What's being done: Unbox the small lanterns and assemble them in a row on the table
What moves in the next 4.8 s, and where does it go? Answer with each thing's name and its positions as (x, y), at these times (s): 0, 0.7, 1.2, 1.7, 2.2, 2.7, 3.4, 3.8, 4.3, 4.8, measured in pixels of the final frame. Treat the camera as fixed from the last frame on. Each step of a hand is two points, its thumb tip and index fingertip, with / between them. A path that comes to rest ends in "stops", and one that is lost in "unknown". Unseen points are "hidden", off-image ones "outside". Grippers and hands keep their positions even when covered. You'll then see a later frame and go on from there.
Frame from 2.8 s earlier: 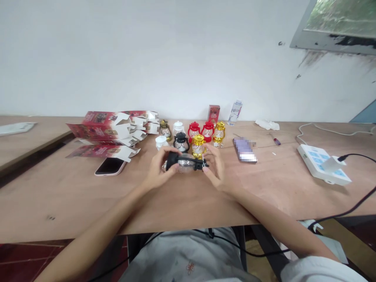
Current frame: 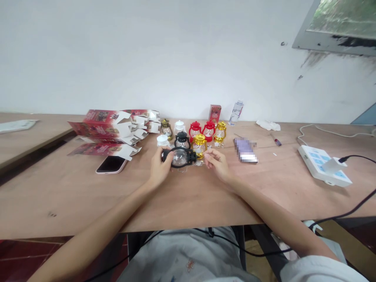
black mini lantern: (179, 157) (187, 163) (183, 159) (173, 158) (176, 160) (180, 163) (187, 169) (183, 162) (185, 165) (186, 170)
small white battery cover: hidden hidden hidden (171, 158) (176, 161) (181, 163) (183, 162) (184, 162) (187, 165) hidden
left hand: (173, 152)/(171, 152) (182, 163)/(178, 159) (176, 157)/(173, 154) (185, 163)/(169, 146) (186, 165)/(175, 147) (187, 166)/(180, 143) (192, 171)/(195, 155) (186, 166)/(185, 147) (188, 168)/(191, 152) (189, 169)/(195, 155)
right hand: (205, 154)/(204, 157) (207, 156)/(207, 168) (218, 148)/(215, 157) (210, 160)/(212, 158) (211, 154)/(209, 151) (211, 148)/(210, 145) (190, 170)/(189, 174) (213, 153)/(212, 155) (207, 153)/(207, 156) (193, 168)/(191, 169)

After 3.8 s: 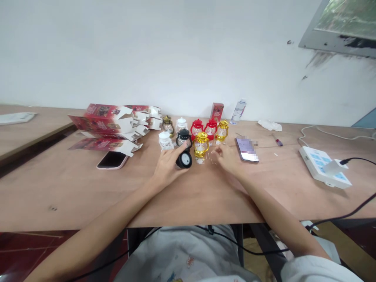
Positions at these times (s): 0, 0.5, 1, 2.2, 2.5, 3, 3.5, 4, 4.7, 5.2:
black mini lantern: (184, 160) (187, 163) (188, 168) (187, 162) (188, 164) (189, 169) stops
small white battery cover: (186, 159) (189, 163) hidden (213, 157) stops
left hand: (187, 164)/(187, 145) (190, 166)/(194, 150) (191, 166)/(197, 152) (192, 167)/(190, 151) (193, 168)/(191, 152) (194, 170)/(196, 156) stops
right hand: (215, 152)/(213, 153) (209, 152)/(208, 154) (195, 165)/(193, 166) (217, 153)/(217, 155) (208, 153)/(208, 156) (191, 169)/(192, 171) (190, 171)/(193, 174) (191, 172)/(194, 174) (192, 169)/(193, 173) (194, 170)/(193, 172)

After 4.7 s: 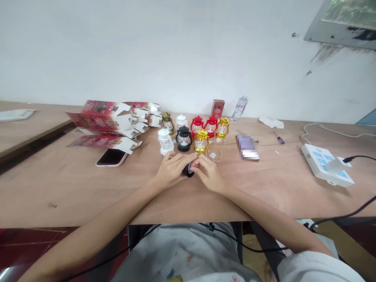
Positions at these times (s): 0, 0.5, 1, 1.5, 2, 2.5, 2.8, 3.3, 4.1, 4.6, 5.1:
black mini lantern: (188, 169) (188, 168) (188, 168) (188, 167) (189, 167) (189, 166) (189, 166) (189, 165) (189, 163) (186, 162) (175, 157)
left hand: (195, 170)/(197, 155) (194, 169)/(196, 155) (193, 168)/(196, 154) (195, 169)/(197, 153) (196, 170)/(196, 153) (195, 170)/(196, 153) (196, 170)/(196, 153) (196, 169)/(195, 152) (194, 167)/(193, 151) (190, 161)/(194, 151) (194, 164)/(199, 164)
right hand: (192, 167)/(193, 171) (193, 168)/(192, 170) (194, 168)/(192, 171) (194, 168)/(193, 171) (194, 168)/(193, 171) (195, 168)/(194, 170) (194, 168)/(193, 169) (195, 168)/(192, 169) (200, 161)/(199, 162) (190, 174)/(185, 178) (190, 172)/(188, 177)

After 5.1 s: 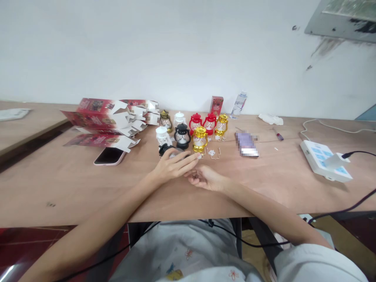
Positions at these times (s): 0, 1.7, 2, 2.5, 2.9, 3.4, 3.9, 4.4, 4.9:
black mini lantern: (172, 154) (174, 160) (189, 162) (210, 137) (209, 140) (211, 134) stops
red printed cardboard box: (216, 105) (216, 105) (216, 105) (216, 105) (216, 105) (216, 105) (214, 105) (222, 86) (190, 152)
left hand: (192, 162)/(198, 161) (182, 163)/(189, 161) (191, 177)/(201, 183) (185, 161)/(192, 158) (184, 160)/(190, 158) (185, 162)/(190, 160) (185, 162)/(191, 160) (182, 158)/(181, 146) (185, 154)/(181, 140)
right hand: (188, 170)/(186, 175) (196, 143)/(196, 151) (197, 149)/(196, 148) (209, 134)/(210, 128) (211, 138)/(213, 130) (223, 105)/(222, 93) (215, 111)/(218, 98) (232, 91)/(245, 73) (217, 147)/(210, 136)

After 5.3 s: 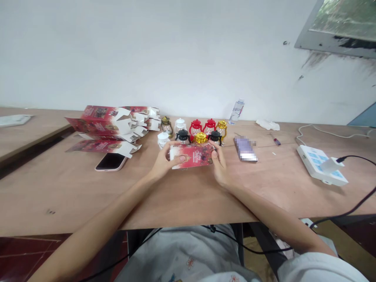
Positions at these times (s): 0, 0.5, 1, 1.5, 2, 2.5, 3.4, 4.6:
red printed cardboard box: (192, 156) (191, 153) (191, 154) (192, 156) (170, 145) (163, 147) (168, 152) (173, 158)
left hand: (186, 157)/(181, 145) (178, 152)/(176, 143) (185, 162)/(178, 143) (188, 172)/(174, 147) (171, 168)/(135, 138) (174, 160)/(157, 140) (186, 166)/(189, 166) (180, 170)/(184, 172)
right hand: (214, 152)/(209, 142) (217, 151)/(209, 150) unknown

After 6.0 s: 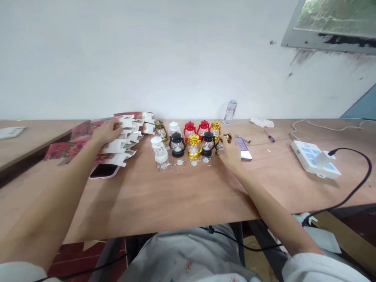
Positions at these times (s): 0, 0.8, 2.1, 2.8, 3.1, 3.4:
bronze mini lantern: (225, 142) (198, 156) (180, 160) (170, 161) (173, 163) (175, 165)
right hand: (222, 149)/(219, 136) (198, 165)/(212, 153) (204, 153)/(204, 157) (225, 141)/(225, 144) (223, 151)/(223, 153) (222, 159)/(222, 159)

